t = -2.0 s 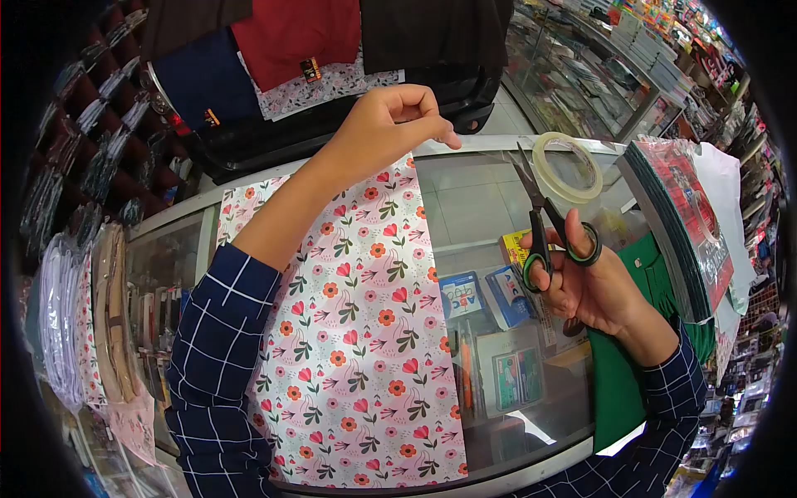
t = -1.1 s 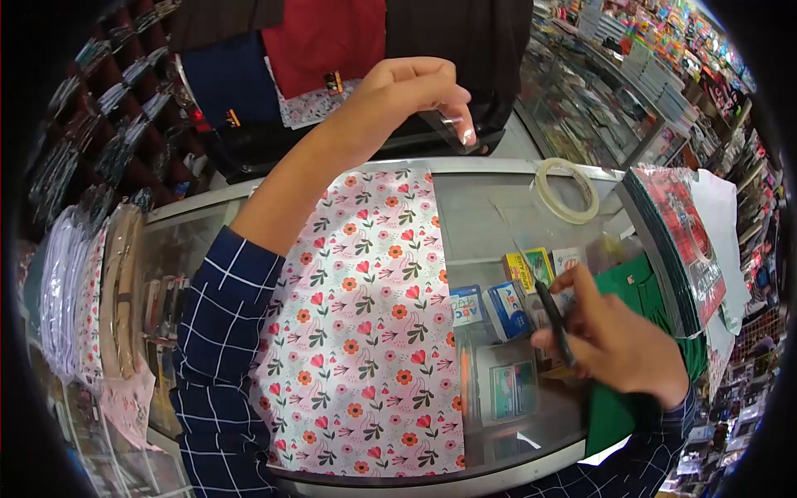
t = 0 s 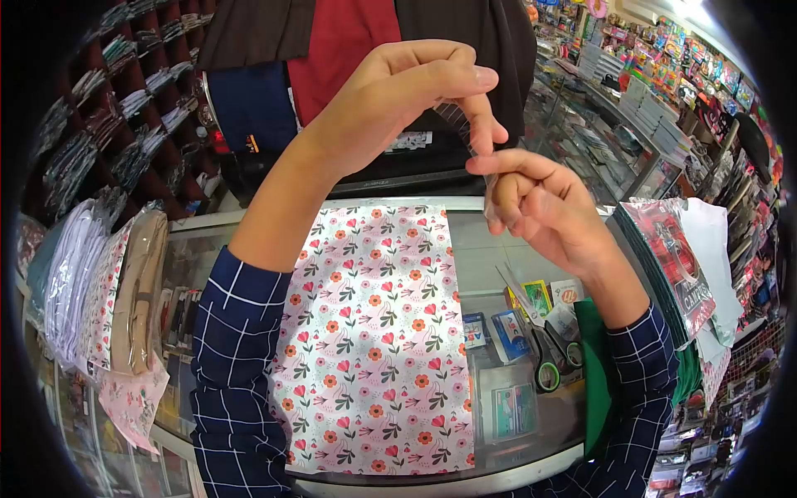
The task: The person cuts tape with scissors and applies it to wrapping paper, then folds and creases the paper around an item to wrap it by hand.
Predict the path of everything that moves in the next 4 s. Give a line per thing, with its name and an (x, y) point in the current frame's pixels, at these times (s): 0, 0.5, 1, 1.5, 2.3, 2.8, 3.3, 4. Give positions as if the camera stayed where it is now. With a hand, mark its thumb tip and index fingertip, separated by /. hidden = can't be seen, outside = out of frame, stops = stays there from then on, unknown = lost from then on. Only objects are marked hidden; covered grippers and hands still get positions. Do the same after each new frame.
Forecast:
strip of clear tape: (474, 149) (482, 129) (551, 103) (475, 146) (404, 255) (403, 260) (386, 257) (388, 258)
left hand: (473, 73)/(450, 101) (466, 63)/(418, 95) (483, 72)/(505, 110) (363, 217)/(378, 176) (362, 351)/(377, 264) stops
right hand: (518, 202)/(469, 161) (513, 162)/(507, 165) (564, 108)/(587, 97) (487, 144)/(540, 103) (398, 265)/(400, 228) (404, 270)/(405, 232) (398, 262)/(392, 219) (399, 263)/(395, 220)

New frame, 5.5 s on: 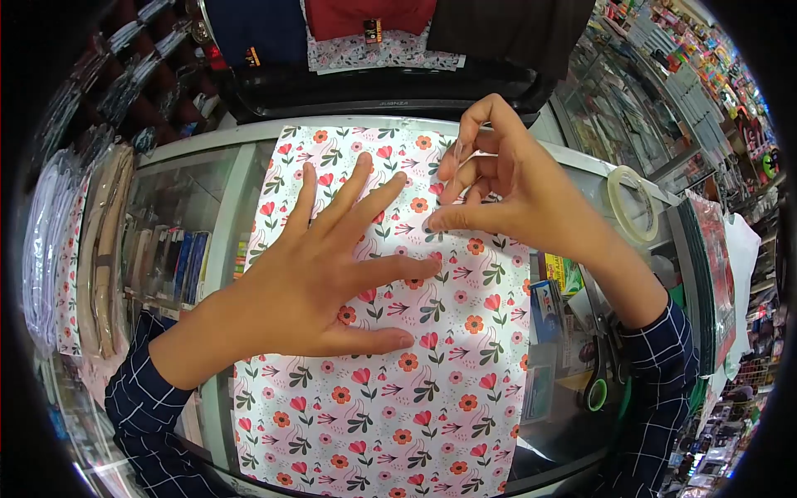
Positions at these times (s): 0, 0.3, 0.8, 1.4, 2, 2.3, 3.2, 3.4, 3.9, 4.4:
strip of clear tape: (442, 199) (443, 197) (439, 196) (444, 201) (443, 188) (440, 188) (430, 188) stops
left hand: (395, 347)/(411, 280) (397, 348)/(413, 279) (399, 350)/(411, 283) (400, 348)/(415, 279) (398, 346)/(415, 283) (395, 348)/(413, 281) (394, 338)/(414, 273) (393, 336)/(413, 272) (390, 337)/(408, 273) (386, 331)/(406, 268)
right hand: (436, 223)/(460, 147) (431, 218)/(458, 146) (430, 223)/(450, 151) (432, 222)/(457, 153) (430, 208)/(449, 151) (452, 185)/(463, 144) (438, 191)/(454, 141) (433, 184)/(442, 140) (438, 192)/(445, 141) (440, 151)/(446, 140)

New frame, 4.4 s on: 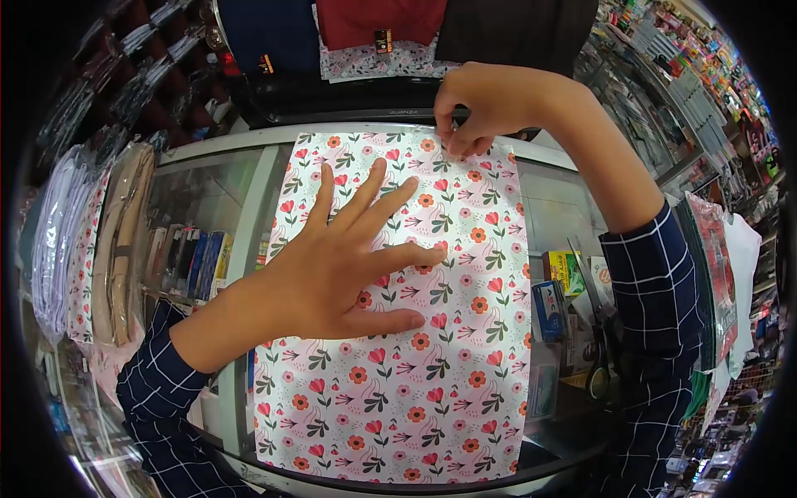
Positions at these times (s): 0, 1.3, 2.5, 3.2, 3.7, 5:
floral wrapping paper: (398, 293) (431, 321) (377, 350) (370, 346) (370, 350) (374, 343)
black and green scissors: (598, 317) (598, 317) (600, 315) (466, 202) (477, 193) (535, 169)
strip of clear tape: (445, 187) (437, 194) (399, 222) (390, 224) (391, 224) hidden
left hand: (403, 324)/(423, 264) (441, 170)/(429, 158) (394, 252)/(398, 194) (394, 254)/(393, 199) (397, 255)/(388, 151) (400, 252)/(385, 144)
right hand: (454, 156)/(459, 146) (435, 138)/(426, 106) (632, 355)/(614, 322) (518, 240)/(477, 194) (530, 229)/(484, 181) (435, 154)/(414, 137)

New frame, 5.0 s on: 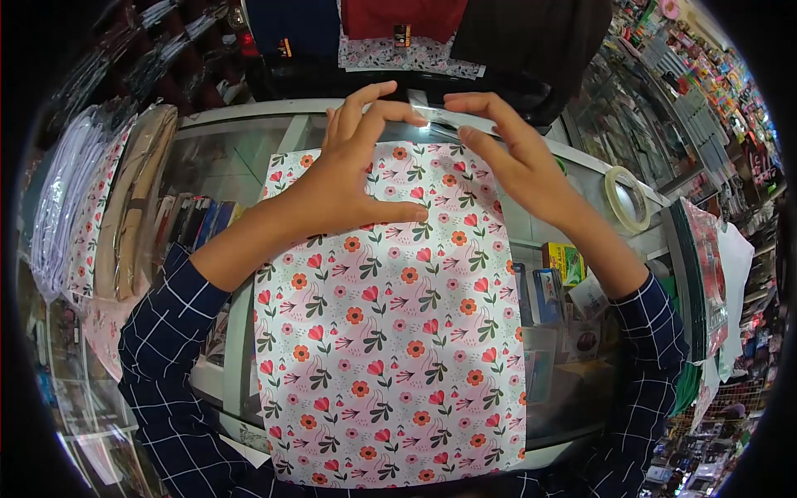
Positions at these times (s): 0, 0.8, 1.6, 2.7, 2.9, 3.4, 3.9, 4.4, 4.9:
floral wrapping paper: (390, 305) (387, 312) (343, 353) stops
left hand: (421, 218)/(416, 118) (414, 218)/(420, 154) (148, 359)/(164, 325) (177, 401)/(157, 376) (176, 397)/(158, 373) (177, 386)/(159, 366) (171, 388)/(174, 374) (156, 428)/(159, 426) (211, 455)/(196, 446)
right hand: (461, 130)/(441, 117) (441, 141)/(435, 143) (185, 437)/(169, 406) (217, 452)/(188, 408) (221, 448)/(196, 403) (231, 442)/(198, 399) (228, 443)/(208, 400) unknown

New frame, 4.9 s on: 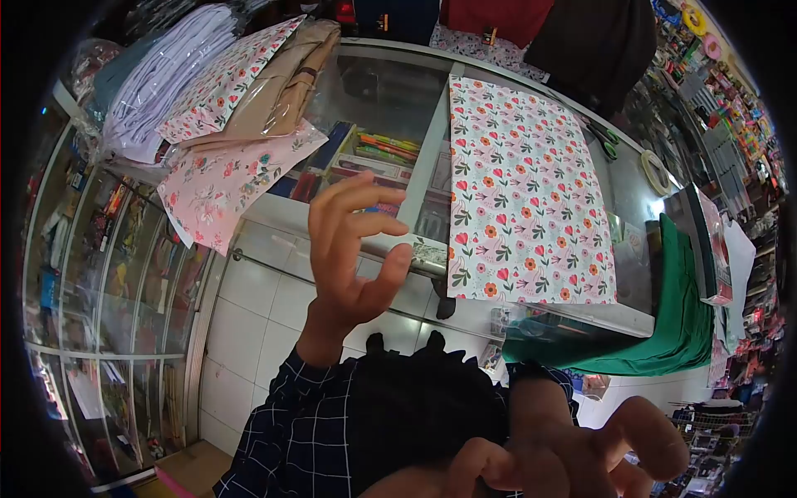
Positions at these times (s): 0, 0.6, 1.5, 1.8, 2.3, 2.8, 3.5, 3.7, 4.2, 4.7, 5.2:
floral wrapping paper: (529, 189) (529, 189) (529, 189) (529, 189) (529, 189) (529, 189) (532, 189) (528, 195) (513, 195) (483, 148) (512, 161)
left hand: (405, 243)/(396, 228) (400, 223)/(395, 213) (402, 227)/(400, 218) (402, 225)/(399, 218) (401, 226)/(398, 220) (398, 229)/(396, 221) (495, 310)/(515, 239) (446, 296)/(508, 259) (600, 331)/(620, 253) (544, 336)/(547, 238) (447, 309)/(488, 251)

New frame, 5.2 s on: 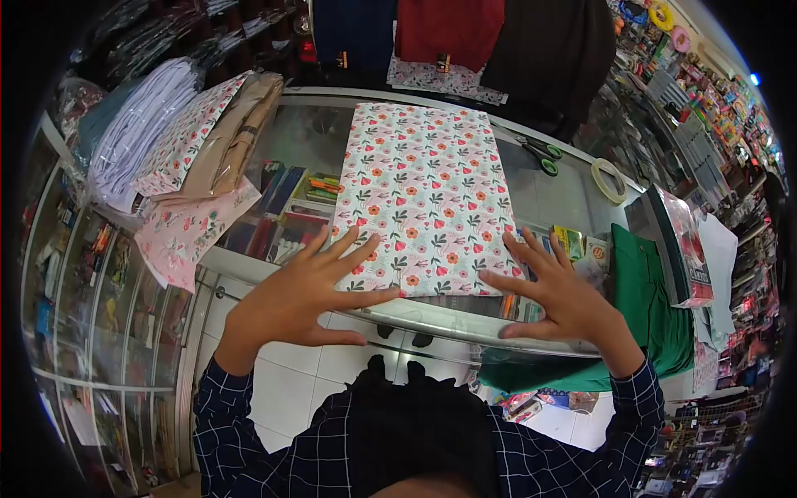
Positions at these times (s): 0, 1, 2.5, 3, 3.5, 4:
floral wrapping paper: (426, 197) (441, 183) (439, 190) (446, 189) (460, 207) (445, 252)
left hand: (361, 343)/(393, 289) (363, 227)/(358, 225) (345, 266)/(360, 247) (435, 324)/(422, 246) (453, 312)/(445, 251) (440, 304)/(442, 252)
right hand: (499, 339)/(482, 279) (519, 248)/(519, 246) (526, 281)/(518, 264) (483, 298)/(480, 259) (500, 298)/(494, 268) (512, 286)/(512, 274)

